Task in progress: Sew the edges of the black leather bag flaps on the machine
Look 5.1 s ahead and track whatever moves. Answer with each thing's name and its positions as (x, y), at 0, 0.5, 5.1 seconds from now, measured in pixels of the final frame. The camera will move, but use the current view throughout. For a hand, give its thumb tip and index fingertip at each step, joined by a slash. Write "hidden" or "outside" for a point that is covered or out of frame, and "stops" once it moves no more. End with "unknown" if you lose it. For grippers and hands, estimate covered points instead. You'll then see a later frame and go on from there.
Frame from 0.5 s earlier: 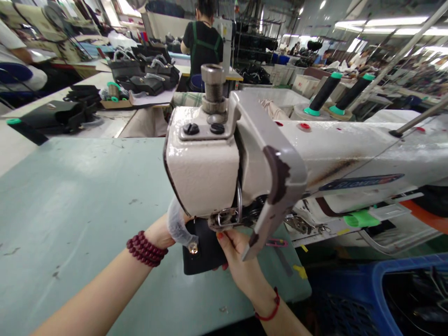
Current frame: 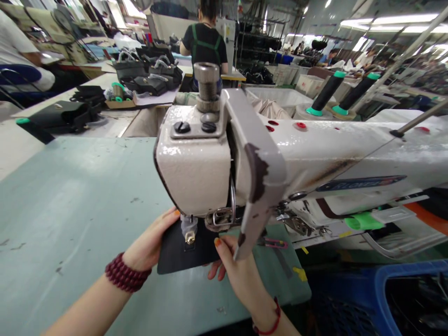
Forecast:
left hand: (185, 215)/(194, 217) (206, 247)/(208, 251) unknown
right hand: (215, 237)/(211, 255) (213, 254)/(207, 271) unknown

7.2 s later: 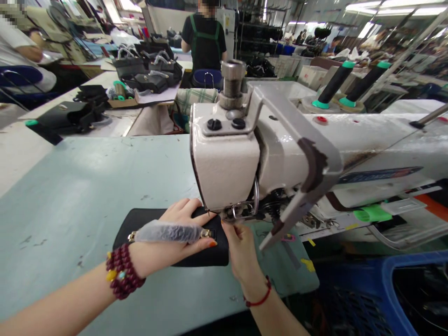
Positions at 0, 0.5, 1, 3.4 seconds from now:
black leather bag flap with plastic-wrapped handle: (171, 237) (174, 246) (176, 246) (187, 228)

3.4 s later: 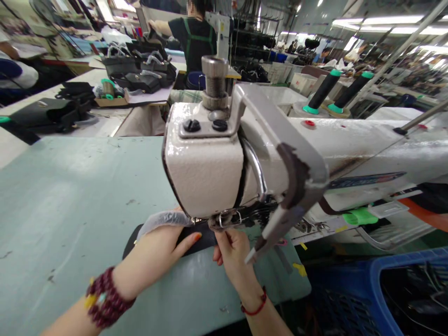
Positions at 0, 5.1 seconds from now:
black leather bag flap with plastic-wrapped handle: (175, 235) (196, 294)

